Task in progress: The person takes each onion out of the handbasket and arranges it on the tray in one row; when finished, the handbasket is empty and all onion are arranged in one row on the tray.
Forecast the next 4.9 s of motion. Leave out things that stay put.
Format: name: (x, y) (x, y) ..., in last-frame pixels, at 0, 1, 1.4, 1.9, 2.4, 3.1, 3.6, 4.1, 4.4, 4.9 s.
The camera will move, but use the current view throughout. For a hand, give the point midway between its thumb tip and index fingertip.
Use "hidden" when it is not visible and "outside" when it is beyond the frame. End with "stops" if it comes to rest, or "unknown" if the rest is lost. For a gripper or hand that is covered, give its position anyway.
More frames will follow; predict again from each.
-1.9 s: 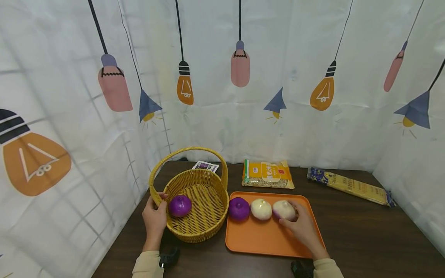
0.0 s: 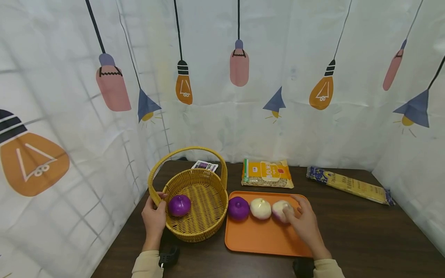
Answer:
purple onion: (179, 205) (179, 205) (179, 205) (179, 205) (179, 205) (179, 206) (180, 206) (180, 208) (179, 209) (179, 214)
right hand: (282, 203) (224, 206) (196, 213) (185, 208) (176, 205) (177, 202) (174, 206) (174, 208) (174, 210) (173, 214)

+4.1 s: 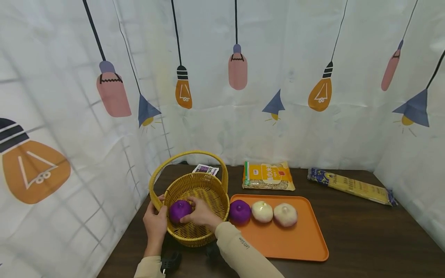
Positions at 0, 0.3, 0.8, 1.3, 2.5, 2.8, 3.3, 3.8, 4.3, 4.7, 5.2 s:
purple onion: (181, 212) (181, 213) (180, 218) (182, 220) (186, 212) (192, 211) (210, 209) (225, 210) (240, 206) (250, 208) (266, 208)
right hand: (176, 212) (176, 214) (174, 218) (174, 219) (177, 212) (181, 213) (199, 209) (216, 209) (232, 206) (243, 207) (259, 207)

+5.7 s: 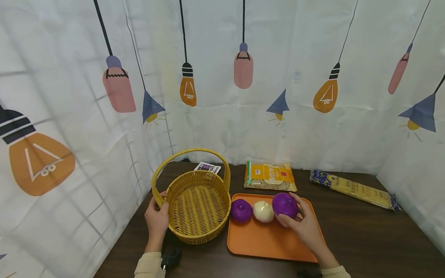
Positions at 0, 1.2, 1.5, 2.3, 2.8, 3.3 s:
purple onion: (285, 206) (316, 213) (316, 215) (313, 217) stops
right hand: (279, 205) (310, 210) (311, 213) stops

